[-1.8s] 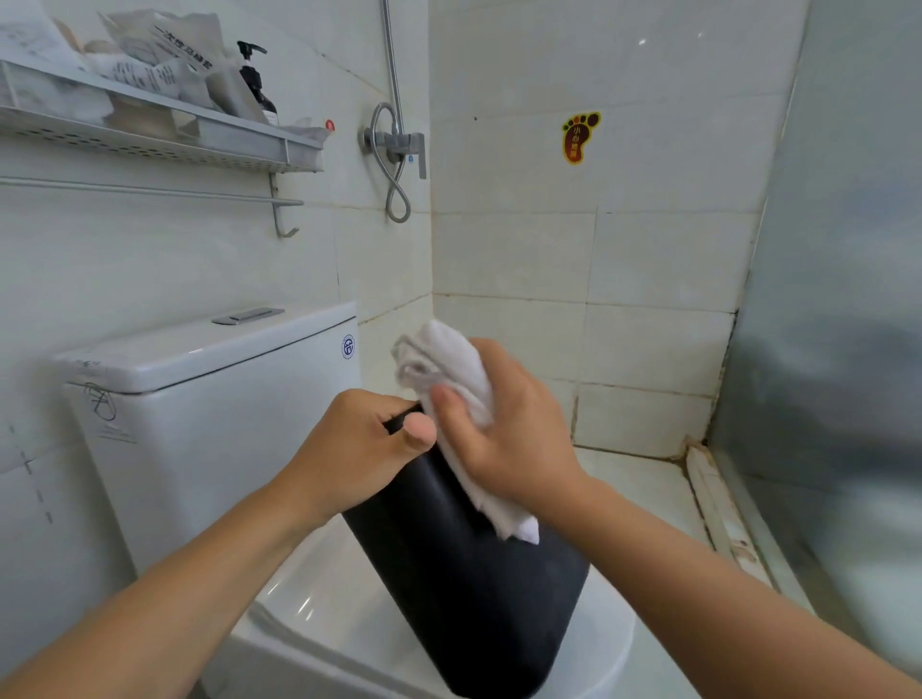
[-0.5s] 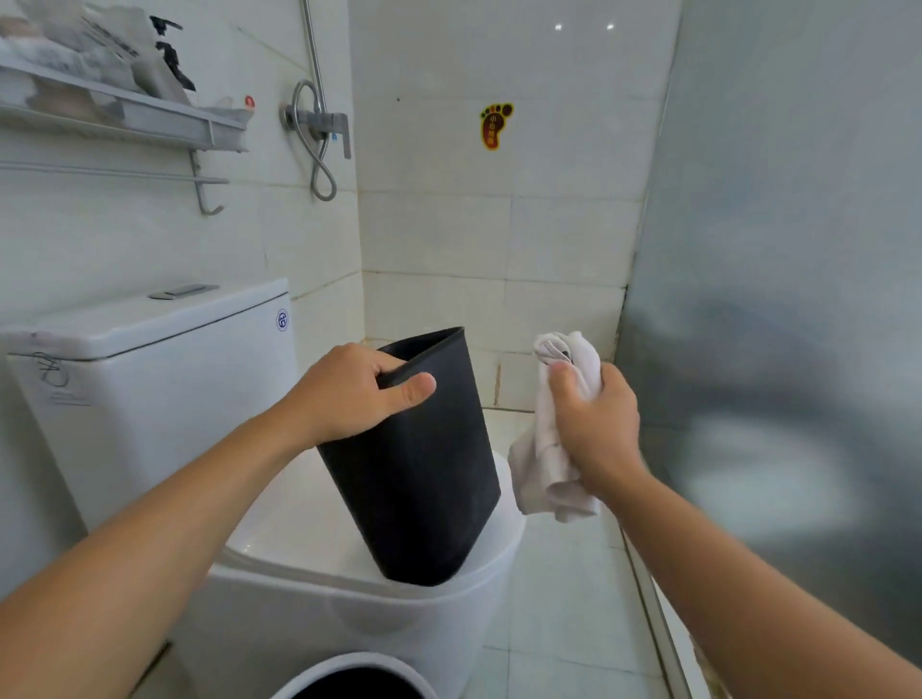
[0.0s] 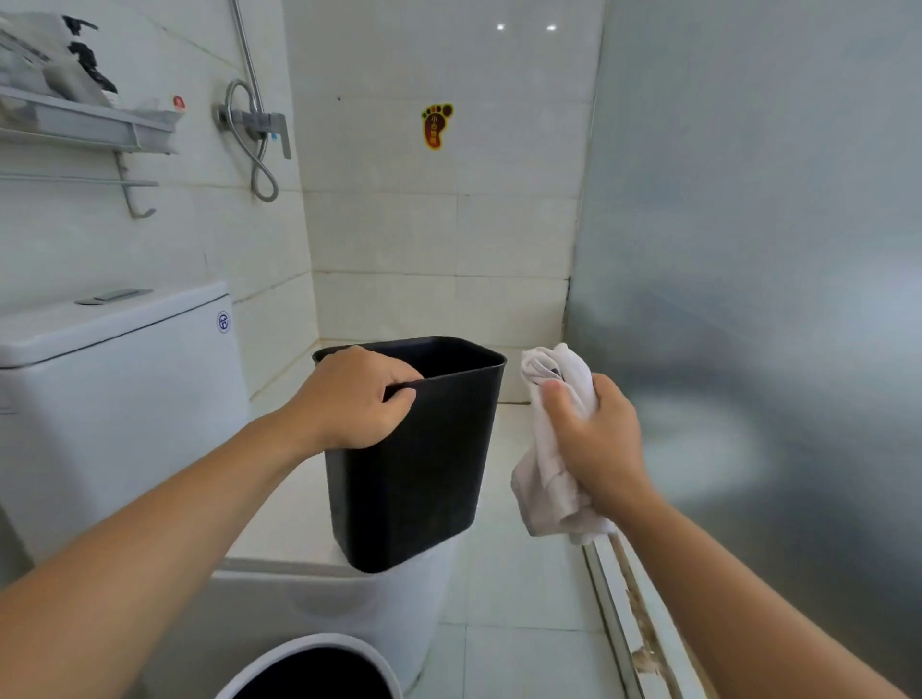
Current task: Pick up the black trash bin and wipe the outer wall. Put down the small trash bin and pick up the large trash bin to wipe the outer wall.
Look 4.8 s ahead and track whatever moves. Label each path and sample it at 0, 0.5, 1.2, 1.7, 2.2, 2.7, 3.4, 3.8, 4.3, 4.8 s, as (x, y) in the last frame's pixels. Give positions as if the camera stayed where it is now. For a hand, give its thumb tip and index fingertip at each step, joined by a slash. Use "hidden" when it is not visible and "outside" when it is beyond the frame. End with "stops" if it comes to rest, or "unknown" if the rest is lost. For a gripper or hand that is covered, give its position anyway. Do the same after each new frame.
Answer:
small black rectangular trash bin: (412, 454) (567, 492) (555, 590) (525, 592) (521, 586) (514, 653) stops
large round black bin with white rim: (313, 673) (313, 673) (313, 673) (313, 673) (313, 673) (313, 673) outside outside outside outside
white cleaning cloth: (555, 440) (663, 445) (616, 554) (577, 595) (572, 593) (502, 592) outside outside outside (385, 650)
left hand: (407, 386)/(421, 411) (573, 432)/(576, 447) (562, 584)/(558, 597) (540, 643)/(547, 633) (558, 624)/(538, 622) (447, 607)/(422, 596) outside outside outside outside
right hand: (555, 383)/(559, 386) (664, 384)/(672, 395) (594, 526)/(608, 520) (567, 598)/(576, 572) (560, 594)/(571, 568) (483, 580)/(499, 557) outside/(387, 686) outside outside (368, 665)/(375, 592)

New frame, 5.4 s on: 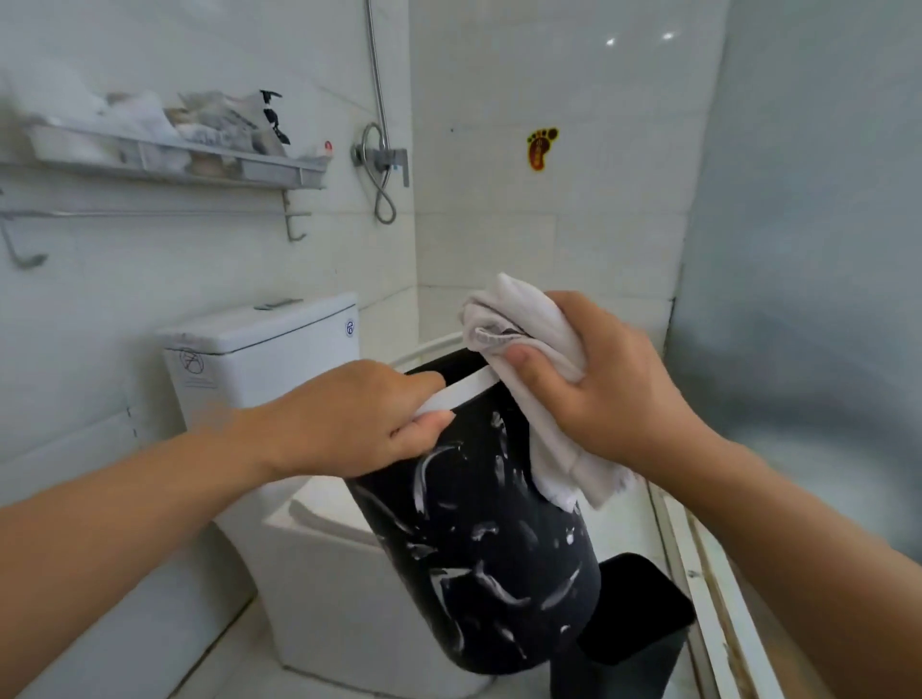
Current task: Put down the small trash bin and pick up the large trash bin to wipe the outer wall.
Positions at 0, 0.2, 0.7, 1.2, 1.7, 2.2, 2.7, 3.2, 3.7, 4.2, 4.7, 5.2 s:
large round black bin with white rim: (478, 516) (481, 439) (470, 407) (463, 415) (471, 405) (474, 400) (475, 399) (478, 405) (476, 404) (464, 406) (462, 409) (465, 415)
white cleaning cloth: (536, 368) (545, 315) (584, 370) (527, 365) (535, 362) (541, 372) (516, 345) (513, 351) (491, 356) (500, 337) (501, 334) (488, 346)
left hand: (446, 417)/(407, 413) (460, 332)/(423, 333) (469, 311)/(442, 318) (468, 315)/(444, 329) (499, 294)/(490, 323) (454, 316)/(457, 333) (472, 310)/(460, 336) (490, 310)/(456, 336) (491, 304)/(462, 339) (459, 307)/(422, 331) (454, 311)/(417, 328) (461, 315)/(423, 333)
right hand: (515, 350)/(524, 314) (526, 287)/(542, 264) (581, 340)/(591, 337) (522, 345)/(530, 336) (527, 349)/(547, 314) (538, 346)/(553, 339) (521, 333)/(528, 300) (506, 370)/(511, 322) (497, 381)/(487, 337) (496, 347)/(506, 302) (504, 321)/(515, 312) (485, 360)/(485, 325)

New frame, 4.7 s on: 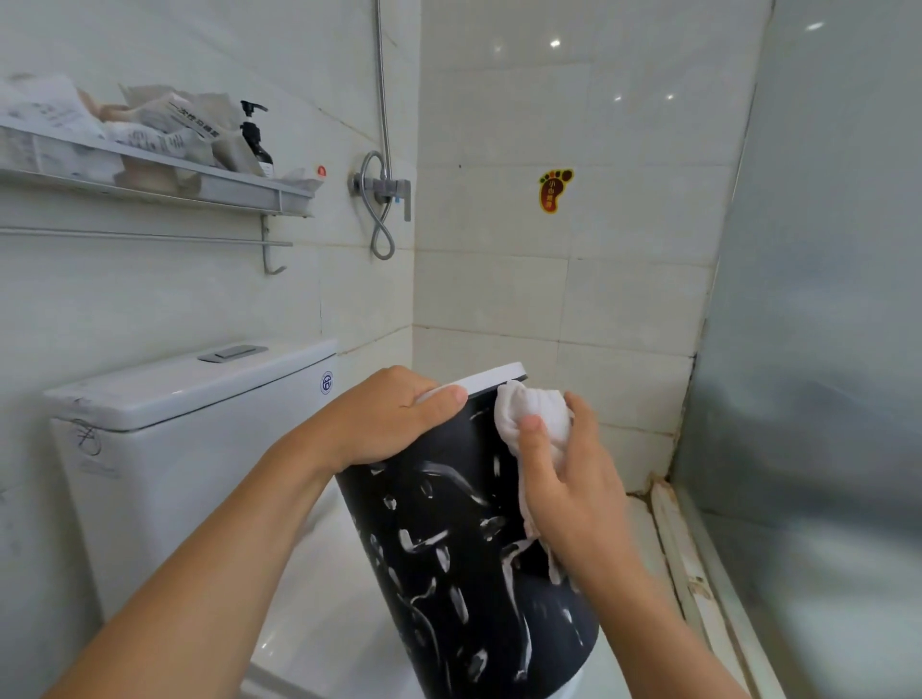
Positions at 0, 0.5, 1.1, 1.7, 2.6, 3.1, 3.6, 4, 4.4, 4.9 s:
large round black bin with white rim: (465, 538) (471, 551) (480, 553) (478, 564) (472, 558) (474, 559) (470, 559) (458, 560) (435, 547) (446, 559)
white cleaning cloth: (529, 429) (510, 450) (510, 471) (542, 455) (539, 467) (527, 498) (540, 495) (502, 499) (484, 525) (465, 510)
left hand: (461, 390)/(407, 415) (471, 398)/(416, 423) (483, 399)/(429, 424) (482, 410)/(417, 434) (459, 402)/(403, 429) (467, 404)/(412, 427) (460, 409)/(402, 429) (498, 398)/(450, 394) (455, 393)/(414, 398) (482, 404)/(452, 403)
right hand: (535, 415)/(546, 395) (505, 471)/(506, 417) (515, 483)/(506, 454) (533, 457)/(531, 422) (535, 476)/(533, 442) (522, 522)/(521, 466) (523, 487)/(534, 447) (498, 503)/(498, 461) (483, 553)/(485, 496) (469, 530)/(466, 470)

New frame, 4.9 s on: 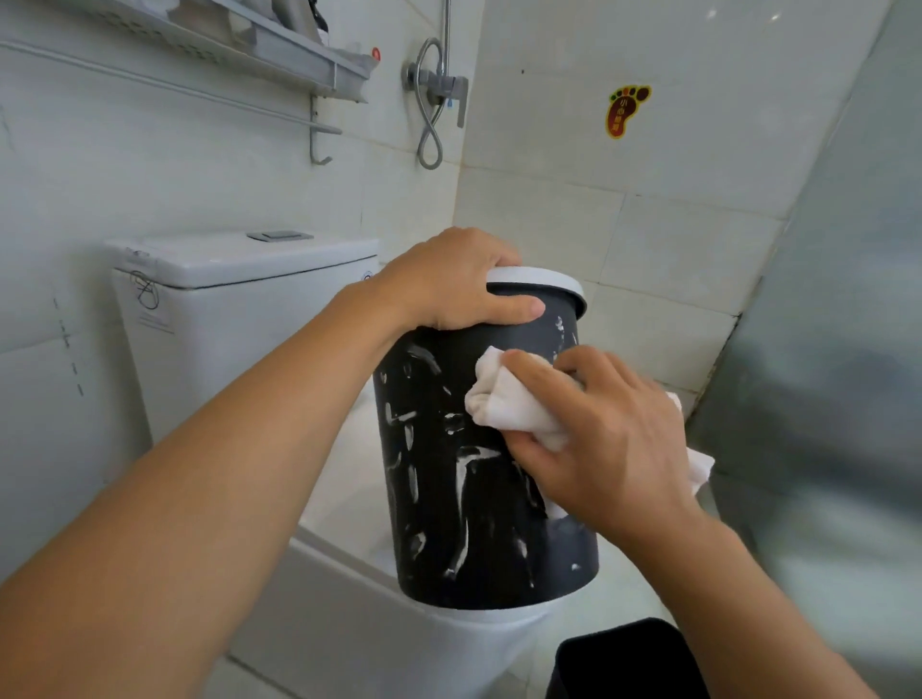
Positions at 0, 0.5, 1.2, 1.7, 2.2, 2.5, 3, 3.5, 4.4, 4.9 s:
large round black bin with white rim: (483, 447) (496, 430) (495, 438) (493, 427) (494, 428) (496, 434) (494, 430) (470, 420) stops
white cleaning cloth: (511, 401) (525, 391) (527, 409) (520, 484) (513, 501) (512, 437) (517, 500) (558, 485) (584, 498) (593, 510)
left hand: (540, 304)/(506, 301) (559, 300)/(519, 296) (565, 305)/(526, 297) (559, 305)/(524, 298) (563, 304)/(526, 296) (566, 308)/(523, 297) (564, 307)/(520, 301) (525, 294)/(494, 296) (512, 290)/(474, 294) (510, 289)/(472, 293)
right hand: (514, 419)/(518, 364) (505, 391)/(528, 341) (504, 415)/(515, 364) (503, 495)/(494, 441) (496, 522)/(491, 469) (491, 440)/(493, 397) (497, 505)/(495, 458) (543, 469)/(544, 430) (572, 500)/(576, 467) (577, 510)/(581, 472)

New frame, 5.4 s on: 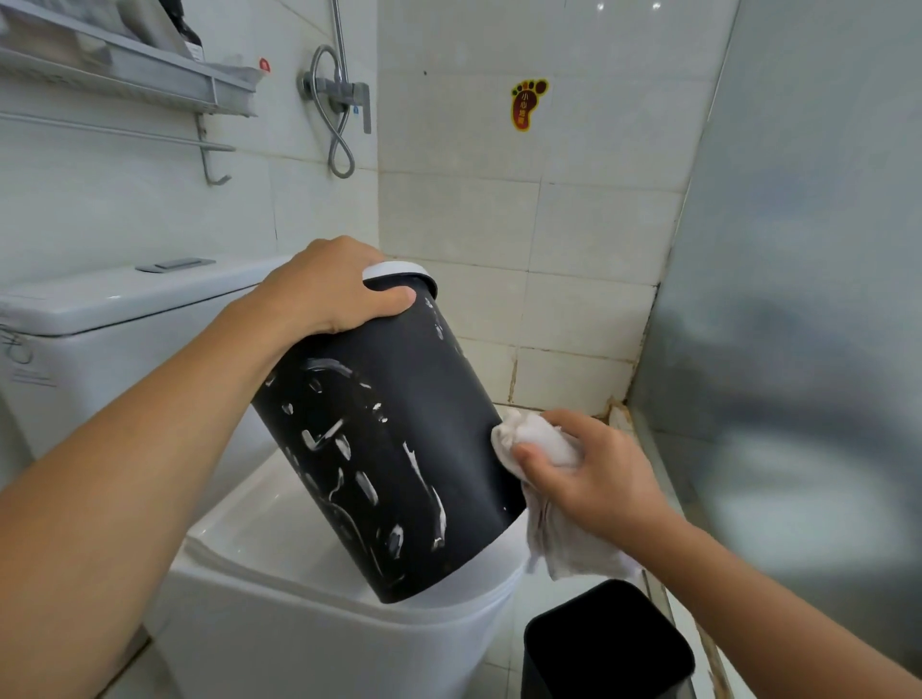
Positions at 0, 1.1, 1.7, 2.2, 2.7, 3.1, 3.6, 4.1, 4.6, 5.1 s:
large round black bin with white rim: (392, 428) (379, 430) (363, 429) (390, 431) (387, 430) (393, 434) (411, 450) (401, 448) (413, 453) (412, 452)
white cleaning cloth: (542, 468) (504, 471) (529, 481) (546, 462) (536, 457) (539, 455) (537, 397) (452, 406) (436, 374) (487, 329)
left hand: (413, 290)/(375, 300) (395, 288)/(355, 300) (375, 290)/(333, 303) (404, 291)/(359, 300) (400, 290)/(355, 299) (403, 294)/(353, 303) (428, 300)/(405, 299) (418, 317)/(412, 305) (416, 273)/(398, 312) (407, 270)/(399, 306)
right hand: (517, 449)/(528, 434) (494, 474)/(500, 453) (512, 490)/(521, 457) (523, 460)/(543, 443) (512, 449)/(529, 433) (516, 445)/(525, 434) (520, 381)/(530, 363) (454, 435)/(461, 371) (423, 393)/(439, 339) (497, 316)/(509, 304)

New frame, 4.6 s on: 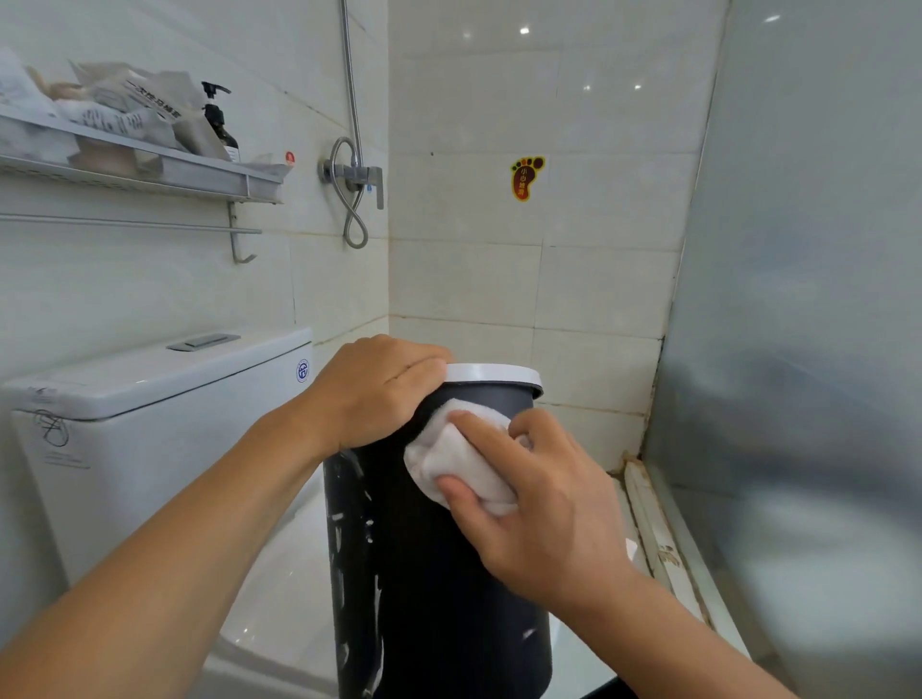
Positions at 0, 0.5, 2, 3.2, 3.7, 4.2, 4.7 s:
large round black bin with white rim: (436, 536) (435, 535) (440, 539) (425, 532) (415, 530) (415, 524) (402, 522)
white cleaning cloth: (458, 455) (504, 408) (484, 417) (473, 482) (467, 443) (459, 478) (463, 434)
left hand: (437, 358)/(419, 392) (428, 355)/(419, 386) (436, 361)/(413, 388) (417, 354)/(383, 378) (443, 365)/(383, 378) (473, 337)/(426, 359) (441, 350)/(412, 363)
right hand: (446, 475)/(460, 421) (514, 397)/(524, 383) (471, 418)/(495, 411) (472, 499)/(469, 469) (466, 451)/(471, 425) (452, 506)/(465, 442) (458, 456)/(457, 401)

